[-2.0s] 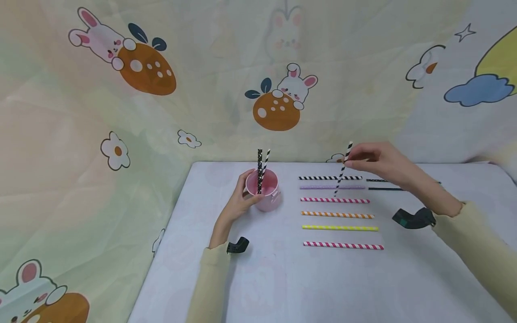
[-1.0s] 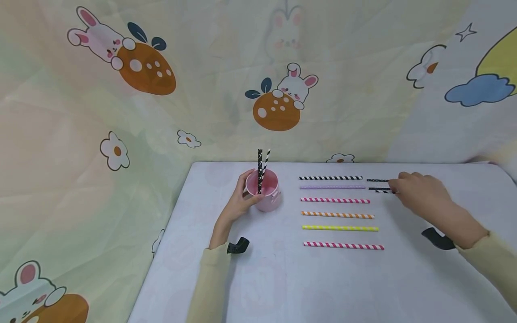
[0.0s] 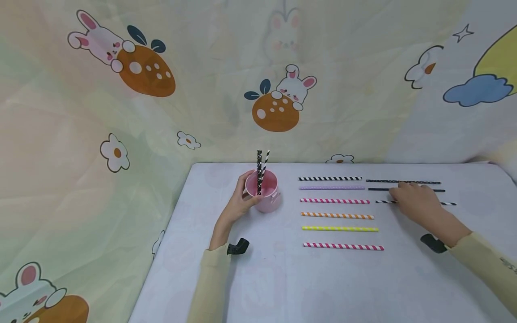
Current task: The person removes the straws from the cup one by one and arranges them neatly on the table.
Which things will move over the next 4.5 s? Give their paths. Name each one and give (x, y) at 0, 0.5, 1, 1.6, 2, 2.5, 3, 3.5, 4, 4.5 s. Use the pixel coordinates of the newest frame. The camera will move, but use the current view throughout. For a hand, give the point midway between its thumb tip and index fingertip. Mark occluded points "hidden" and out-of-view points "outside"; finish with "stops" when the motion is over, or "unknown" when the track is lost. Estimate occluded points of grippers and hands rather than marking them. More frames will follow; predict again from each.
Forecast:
black and white striped straw: (264, 170) (264, 170) (264, 170) (264, 170) (264, 170) (264, 170) (264, 171) (265, 172) (265, 170) (272, 163)
right hand: (400, 201) (397, 198) (366, 186) (323, 170) (295, 170) (274, 169) (266, 170) (266, 171) (267, 168) (275, 157)

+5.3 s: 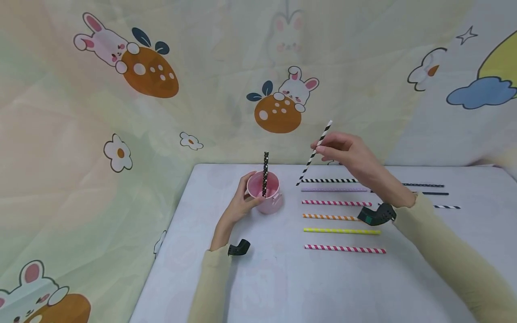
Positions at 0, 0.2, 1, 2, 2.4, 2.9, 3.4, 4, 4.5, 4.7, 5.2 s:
black and white striped straw: (314, 153) (324, 163) (385, 195) (424, 219) (424, 220) (424, 220) (414, 218) stops
right hand: (320, 149) (329, 159) (377, 201) (412, 223) (413, 224) (413, 224) (414, 221) (375, 198) (347, 183) (335, 180) (306, 173)

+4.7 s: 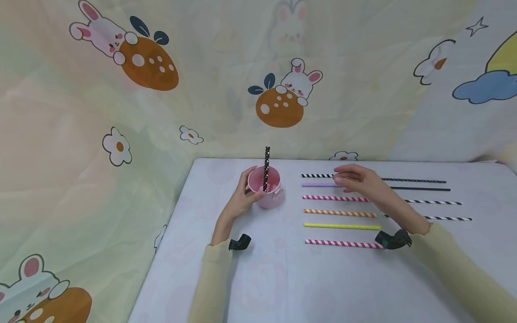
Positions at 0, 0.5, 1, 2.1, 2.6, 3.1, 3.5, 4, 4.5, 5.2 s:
black straw with white spots: (267, 170) (267, 170) (267, 170) (268, 169) (271, 165) (279, 154) (299, 144) (328, 163) (371, 187) (414, 217)
right hand: (338, 176) (308, 168) (278, 164) (268, 164) (273, 157) (283, 144) (305, 135) (335, 157) (374, 185) (408, 224)

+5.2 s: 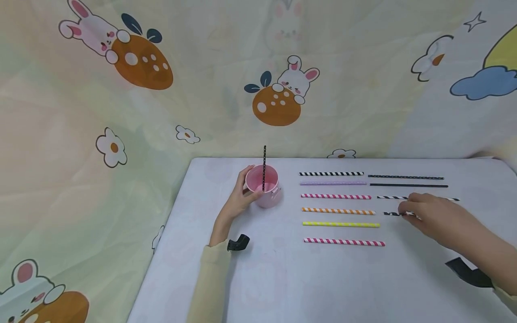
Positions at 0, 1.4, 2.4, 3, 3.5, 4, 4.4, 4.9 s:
black straw with white spots: (412, 214) (431, 229) (428, 229) (426, 227) (435, 227) stops
right hand: (406, 221) (412, 232) (411, 232) (410, 232) (405, 225) (374, 204) (340, 185) (301, 172)

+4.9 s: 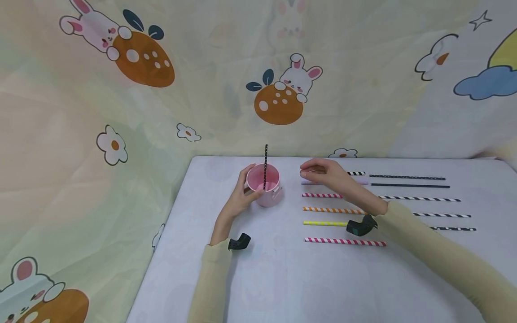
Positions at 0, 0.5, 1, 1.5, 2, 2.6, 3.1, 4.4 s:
black straw with fine dots: (266, 167) (266, 167) (265, 168) (263, 168) (263, 167) (266, 161) (279, 142) (402, 213)
right hand: (302, 172) (276, 166) (268, 165) (265, 165) (264, 164) (267, 153) (283, 133) (400, 220)

